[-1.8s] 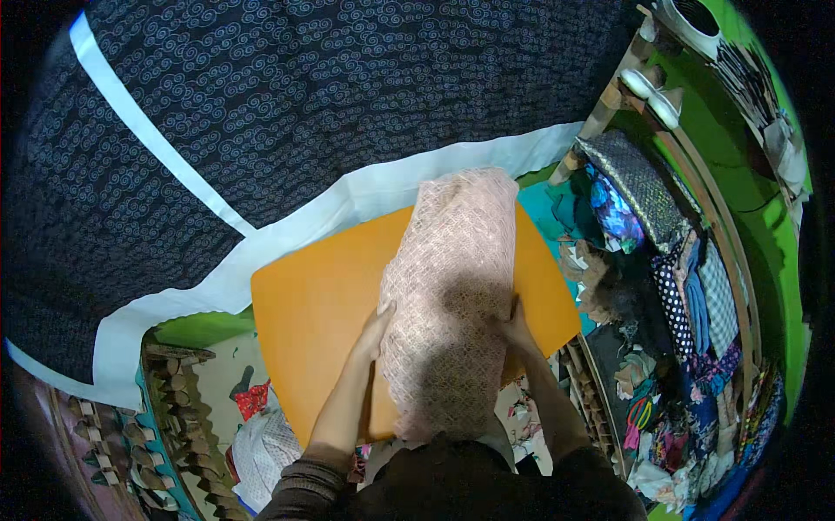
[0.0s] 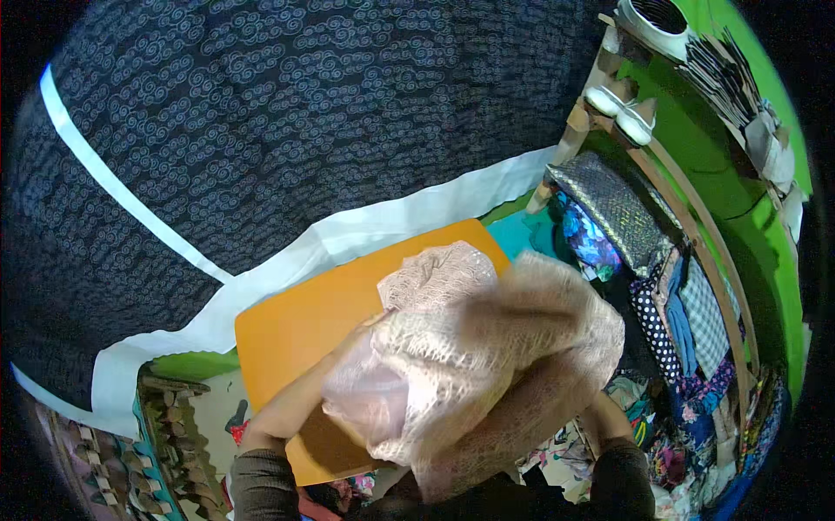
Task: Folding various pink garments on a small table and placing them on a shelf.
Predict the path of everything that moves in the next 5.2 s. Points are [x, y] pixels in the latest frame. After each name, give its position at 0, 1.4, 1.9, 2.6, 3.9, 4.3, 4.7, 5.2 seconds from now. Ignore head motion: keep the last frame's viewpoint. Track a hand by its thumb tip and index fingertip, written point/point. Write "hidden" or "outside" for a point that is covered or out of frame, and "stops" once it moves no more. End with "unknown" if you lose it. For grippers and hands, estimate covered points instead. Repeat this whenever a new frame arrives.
pink lace garment: [470, 358] [442, 282] [438, 299] [443, 293] [450, 307] [462, 316] [475, 352] [510, 372]
left hand: [394, 346]/[404, 314] [404, 307]/[363, 298] [444, 282]/[423, 259] [440, 282]/[421, 266] [429, 290]/[410, 256] [439, 307]/[429, 296] [446, 344]/[439, 340] [473, 370]/[471, 363]
right hand: [518, 318]/[508, 303] [451, 296]/[443, 265] [462, 272]/[465, 245] [501, 283]/[496, 276] [498, 325]/[495, 319] [520, 336]/[513, 328] [522, 391]/[514, 383] [566, 436]/[562, 409]

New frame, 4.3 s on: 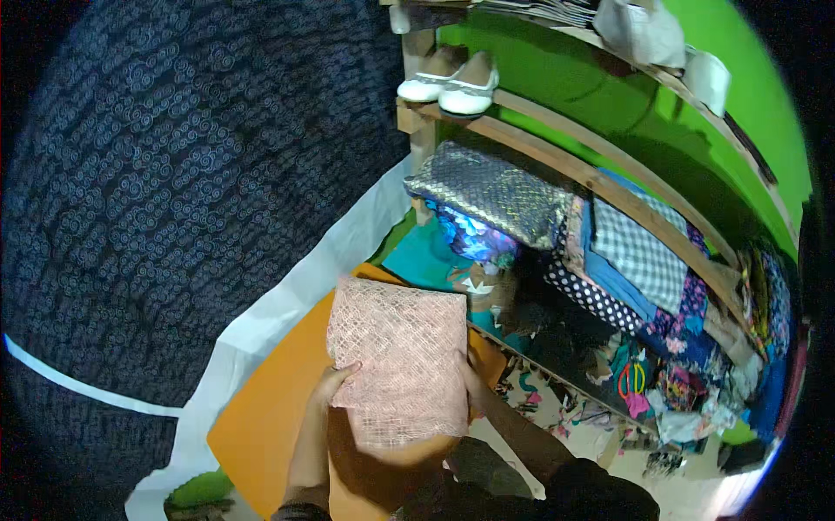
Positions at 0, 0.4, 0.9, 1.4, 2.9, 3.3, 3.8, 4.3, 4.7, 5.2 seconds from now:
pink lace garment: [399, 358] [427, 386] [465, 396] [648, 334] [712, 243] [703, 230] stops
left hand: [361, 367]/[354, 356] [386, 395]/[383, 390] [416, 412]/[418, 403] [661, 357]/[655, 342] [714, 290]/[717, 256] [636, 403]/[637, 379] outside outside outside outside
right hand: [457, 357]/[452, 350] [482, 408]/[477, 399] [537, 439]/[530, 410] [732, 385]/[714, 360] [732, 338]/[749, 316] [653, 394]/[672, 363] outside outside outside outside

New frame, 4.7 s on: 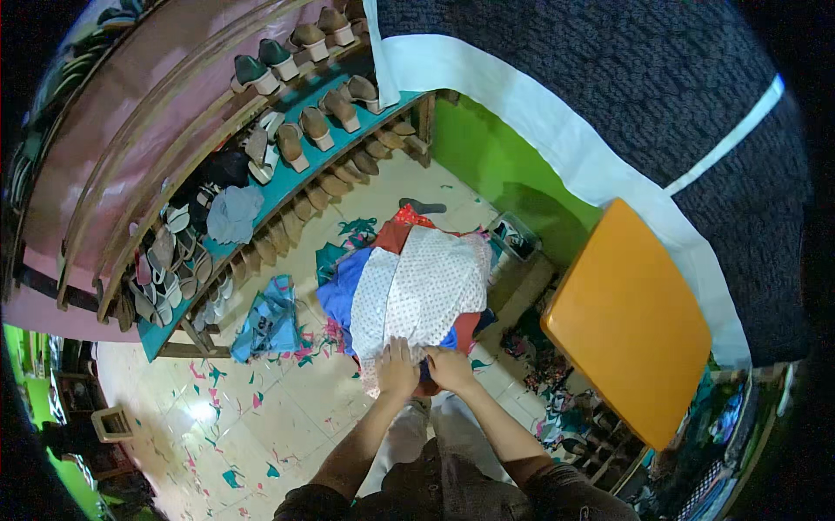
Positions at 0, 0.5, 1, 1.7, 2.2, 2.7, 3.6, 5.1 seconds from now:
pale pink dotted satin garment: [417, 293] [430, 279] [424, 307] [441, 364] [488, 412] [527, 438] [616, 488] [641, 498]
left hand: [417, 368]/[401, 338] [407, 325]/[406, 305] [466, 358]/[472, 341] [448, 366]/[443, 357] [491, 490]/[496, 479] [514, 466]/[518, 444] [580, 449]/[611, 429] [576, 501]/[589, 486]
right hand: [429, 361]/[430, 353] [456, 331]/[453, 325] [456, 296]/[453, 290] [445, 442]/[435, 429] [501, 377]/[511, 367] [530, 469]/[526, 460] [654, 505]/[655, 494] [685, 473]/[689, 459]

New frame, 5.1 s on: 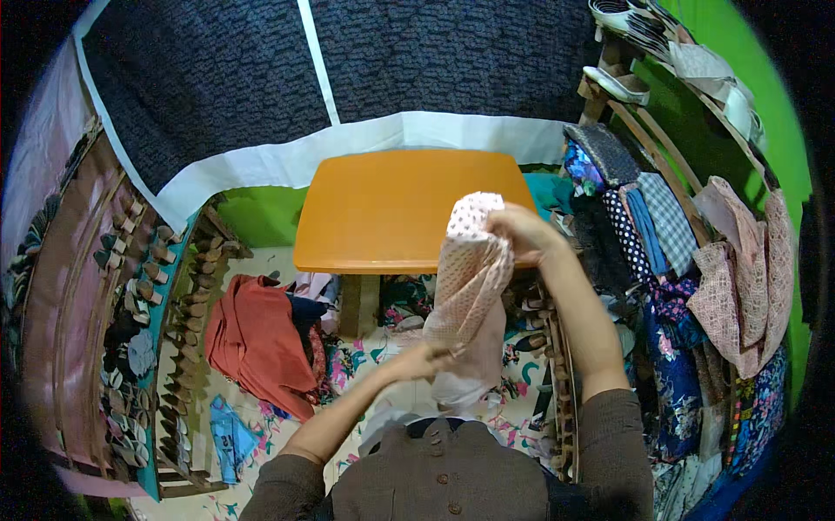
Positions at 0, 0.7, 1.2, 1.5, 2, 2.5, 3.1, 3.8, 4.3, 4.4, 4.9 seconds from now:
pale pink dotted satin garment: [470, 293] [423, 271] [474, 256] [457, 247] [491, 264] [513, 270] [399, 322] [378, 284] [354, 338] [344, 326] [352, 294]
left hand: [446, 360]/[449, 339] [345, 180]/[349, 162] [407, 311]/[391, 283] [296, 237]/[291, 236] [437, 298]/[393, 272] [383, 276]/[386, 267] [418, 239]/[424, 214] [257, 291]/[266, 281] [212, 275]/[227, 277] [193, 264]/[211, 258] [222, 245]/[246, 241]
right hand: [481, 227]/[465, 217] [476, 292]/[455, 259] [564, 135]/[541, 127] [600, 154]/[572, 146] [570, 181]/[583, 200] [656, 181]/[636, 170] [415, 263]/[420, 217] [498, 277]/[493, 250] [535, 275]/[527, 261] [574, 252]/[555, 235] [542, 264]/[530, 248]

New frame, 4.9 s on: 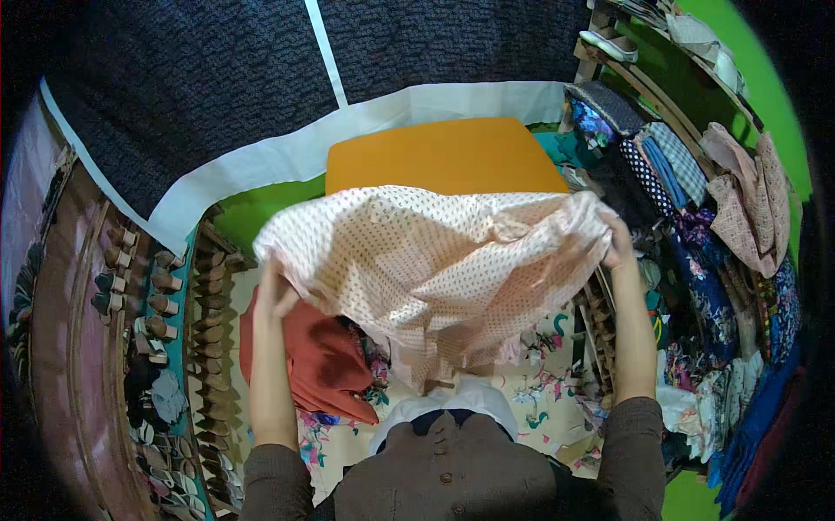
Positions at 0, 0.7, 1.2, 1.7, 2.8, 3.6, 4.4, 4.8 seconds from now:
pale pink dotted satin garment: [437, 267] [438, 307] [451, 305] [447, 242] [435, 297] [437, 242] [439, 272] [443, 285]
left hand: [264, 244]/[287, 237] [259, 239]/[271, 229] [275, 212]/[281, 204] [281, 140]/[295, 142] [349, 172]/[348, 175] [403, 330]/[398, 294] [301, 266]/[290, 251] [288, 283]/[291, 279]
right hand: [601, 210]/[584, 198] [601, 186]/[588, 183] [613, 166]/[606, 164] [597, 119]/[595, 127] [498, 184]/[491, 185] [494, 111]/[479, 103] [579, 165]/[569, 171] [590, 231]/[581, 212]

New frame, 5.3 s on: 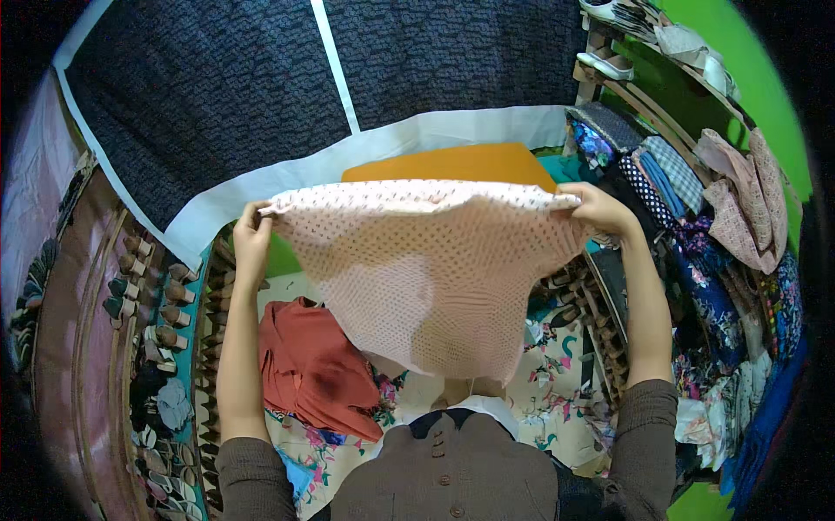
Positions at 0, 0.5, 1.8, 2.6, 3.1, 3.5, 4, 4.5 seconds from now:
pale pink dotted satin garment: [428, 267] [435, 273] [423, 217] [433, 156] [429, 201] [431, 208] [432, 213] [440, 225]
left hand: [266, 216]/[270, 206] [300, 217]/[305, 219] [348, 132]/[327, 114] [386, 96]/[377, 92] [432, 214]/[418, 197] [411, 265]/[393, 249] [412, 278]/[404, 277] [418, 282]/[412, 280]
right hand: [569, 211]/[565, 205] [514, 175]/[507, 172] [492, 133]/[481, 116] [457, 98]/[456, 90] [428, 190]/[430, 178] [473, 222]/[491, 205] [491, 258]/[502, 247] [484, 269]/[480, 263]

